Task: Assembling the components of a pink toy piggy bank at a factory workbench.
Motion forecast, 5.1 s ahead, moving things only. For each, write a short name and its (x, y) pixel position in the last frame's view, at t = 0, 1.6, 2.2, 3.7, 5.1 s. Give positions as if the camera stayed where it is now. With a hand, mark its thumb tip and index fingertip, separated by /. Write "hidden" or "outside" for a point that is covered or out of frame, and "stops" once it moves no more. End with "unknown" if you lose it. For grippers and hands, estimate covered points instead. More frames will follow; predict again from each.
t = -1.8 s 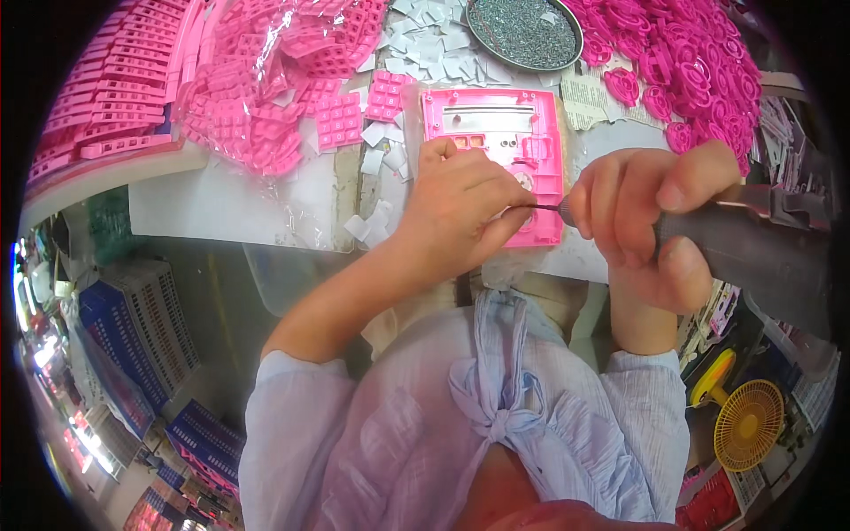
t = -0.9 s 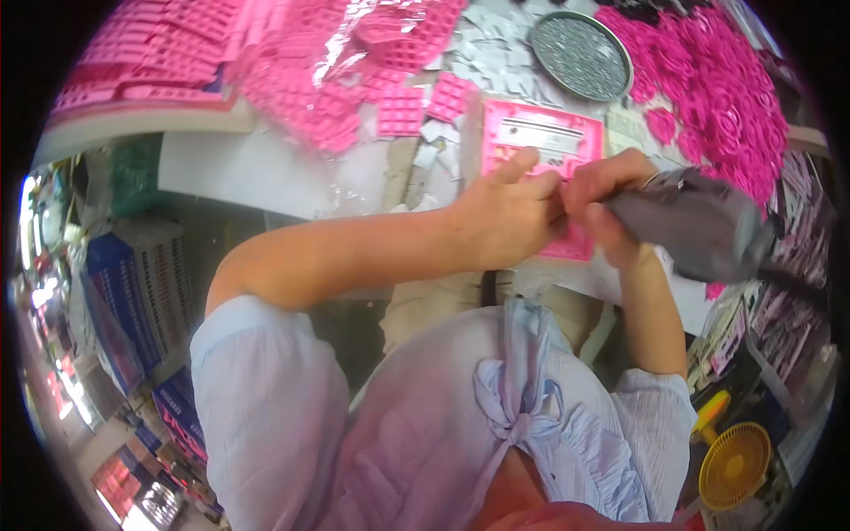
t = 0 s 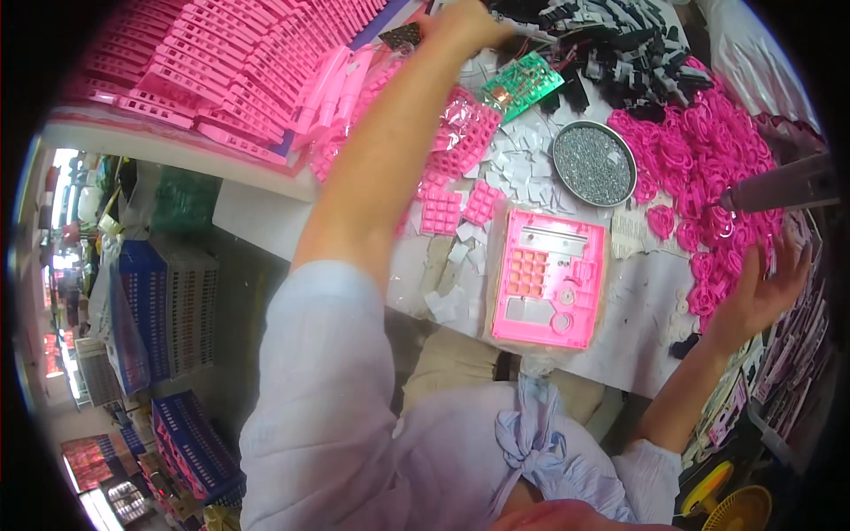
brown and green circuit board with wires: hidden (481, 257) (489, 251) (510, 380) (502, 403)
pink keypad button grid: (441, 212) (441, 212) (441, 212) (441, 212) (525, 272)
left hand: (497, 49)/(480, 42) (467, 267)/(509, 251) (486, 262)/(499, 235) (489, 381)/(502, 368) (483, 414)/(491, 396)
right hand: (750, 239)/(789, 228) (536, 268)/(526, 256) (553, 261)/(545, 265) (557, 300)/(543, 274) (538, 249)/(547, 258)

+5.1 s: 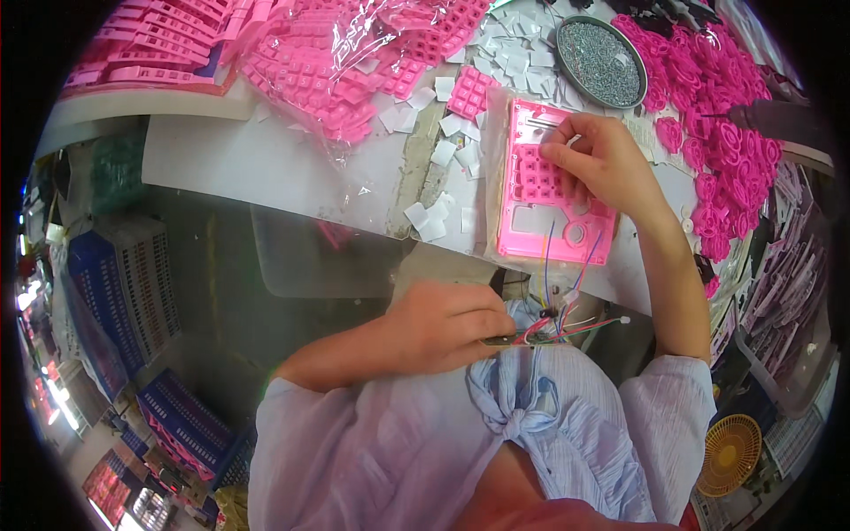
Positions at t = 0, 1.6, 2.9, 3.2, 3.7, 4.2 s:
grey electric screwdriver: (786, 122) (786, 122) (786, 122) (786, 122) (786, 122) (754, 110)
brown and green circuit board with wires: (521, 337) (550, 287) (540, 174) (540, 183) (541, 173) (541, 173)
left hand: (496, 351)/(508, 330) (532, 306)/(534, 289) (512, 221)/(512, 191) (522, 250)/(531, 197) (592, 111)/(575, 115) (602, 56)/(591, 53)
right hand: (547, 149)/(556, 161) (575, 316)/(546, 276) (547, 162)/(546, 130) (560, 222)/(550, 165) unknown

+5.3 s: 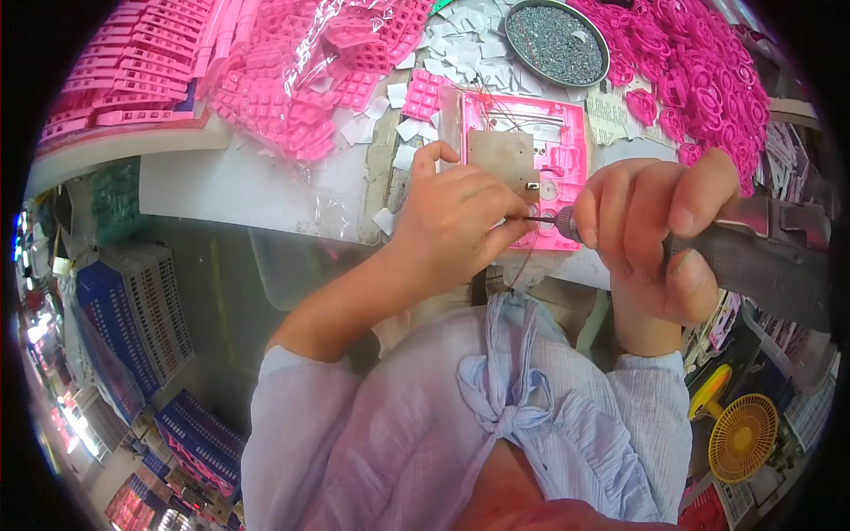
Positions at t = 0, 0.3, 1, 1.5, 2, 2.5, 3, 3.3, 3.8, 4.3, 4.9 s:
grey electric screwdriver: (744, 246) (731, 231) (674, 138) (727, 202) (698, 179) (641, 227) (693, 194) (672, 186) (612, 91) (666, 66) (696, 60)
left hand: (520, 227)/(512, 219) (516, 234)/(509, 224) (500, 213)/(493, 209) (527, 198)/(527, 189) (561, 40)/(556, 40) (553, 32)/(550, 34) (492, 204)/(490, 196) (490, 196)/(485, 185) (483, 275)/(485, 243) (514, 258)/(512, 252) (517, 203)/(517, 184)
right hand: (689, 284)/(688, 211) (657, 240)/(652, 188) (550, 124)/(566, 116) (682, 216)/(661, 159) (631, 177)/(619, 139) (506, 216)/(534, 195) (624, 209)/(597, 157) (589, 191)/(568, 148) (485, 104)/(504, 101) (574, 55)/(571, 26) (537, 182)/(515, 156)

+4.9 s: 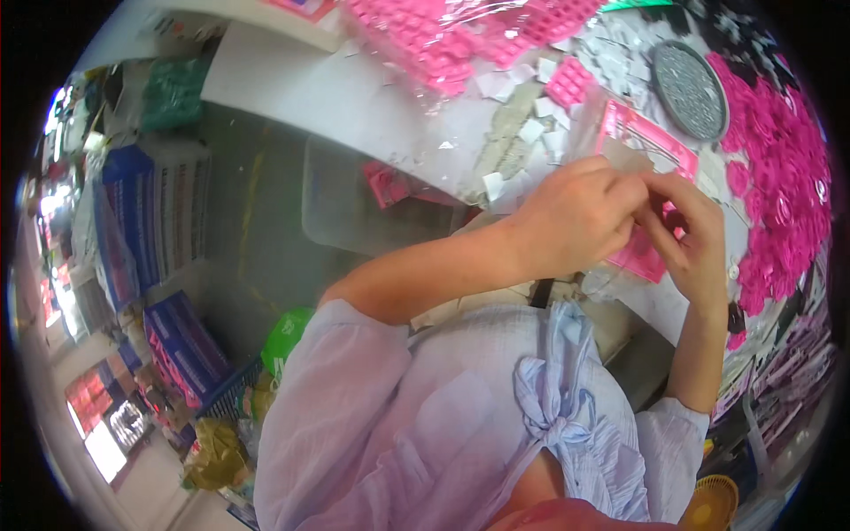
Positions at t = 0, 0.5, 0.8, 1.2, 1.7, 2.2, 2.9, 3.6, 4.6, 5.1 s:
left hand: (624, 220)/(635, 203) (606, 208)/(620, 190) (612, 215)/(620, 205) (603, 198)/(615, 194) (607, 207)/(615, 202) (607, 200)/(608, 200) (609, 215)/(611, 209) (602, 208)/(608, 203) (609, 213)/(609, 198) (599, 211)/(614, 192)
right hand: (648, 208)/(638, 176) (645, 208)/(643, 190) (638, 214)/(638, 211) (635, 216)/(637, 215) (637, 218)/(639, 219) (635, 214)/(637, 209) (634, 222)/(635, 217) (636, 220)/(638, 217) (608, 235)/(619, 222) (623, 226)/(628, 216)

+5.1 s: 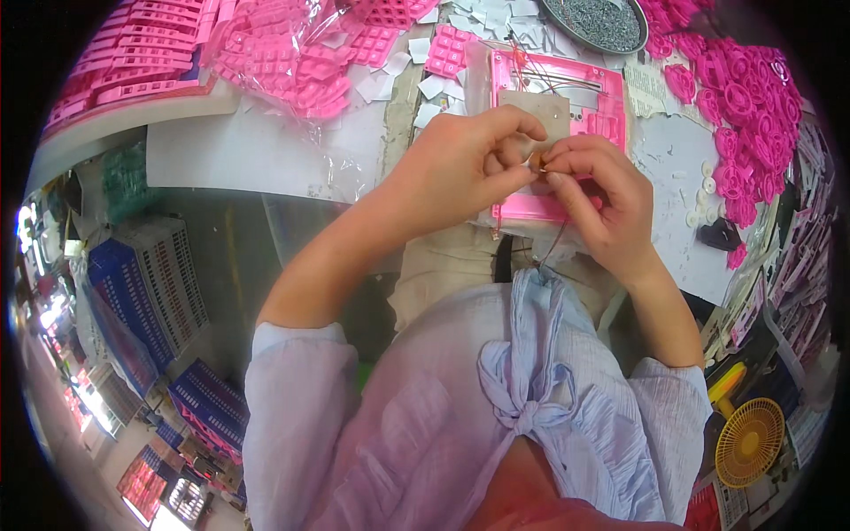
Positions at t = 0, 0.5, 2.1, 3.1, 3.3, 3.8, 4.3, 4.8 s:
left hand: (522, 171)/(534, 144) (523, 172)/(526, 159) (515, 129)/(513, 130) (570, 205)/(588, 201) (574, 221)/(588, 213) (533, 226)/(537, 216) stops
right hand: (553, 178)/(554, 166) (539, 197)/(542, 182) (529, 221)/(514, 183) (621, 206)/(617, 175) (616, 205)/(610, 191) (594, 237)/(592, 227) (582, 239)/(577, 227) (608, 225)/(607, 206)

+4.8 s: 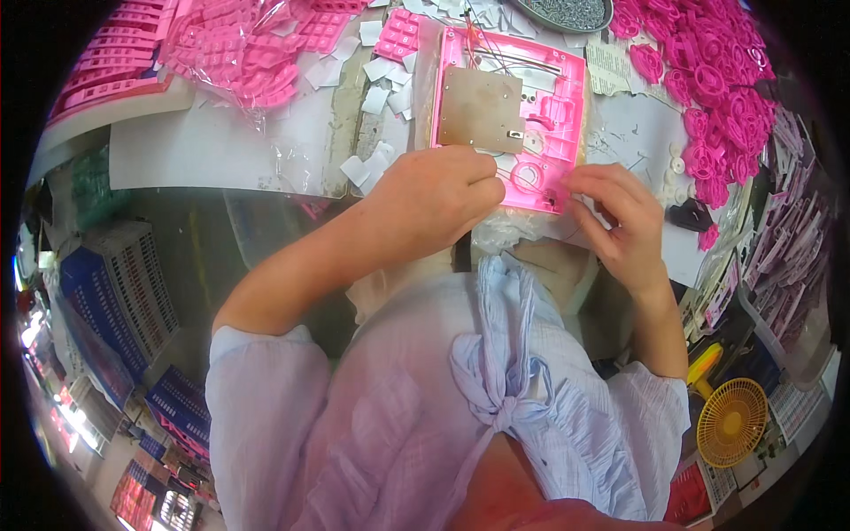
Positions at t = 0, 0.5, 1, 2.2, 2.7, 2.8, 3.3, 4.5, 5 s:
left hand: (490, 207)/(490, 197) (520, 184)/(524, 176) (520, 186)/(524, 175) (504, 215)/(523, 202) (500, 225)/(540, 206) (502, 225)/(538, 207) (522, 71)/(519, 58) (471, 44)/(482, 28) (474, 33)/(465, 22)
right hand: (570, 206)/(568, 186) (564, 210)/(559, 180) (560, 211)/(566, 190) (551, 214)/(549, 197) (579, 191)/(561, 154) (554, 109)/(548, 103) (556, 99)/(552, 99) (492, 100)/(489, 82) (535, 35)/(515, 13)

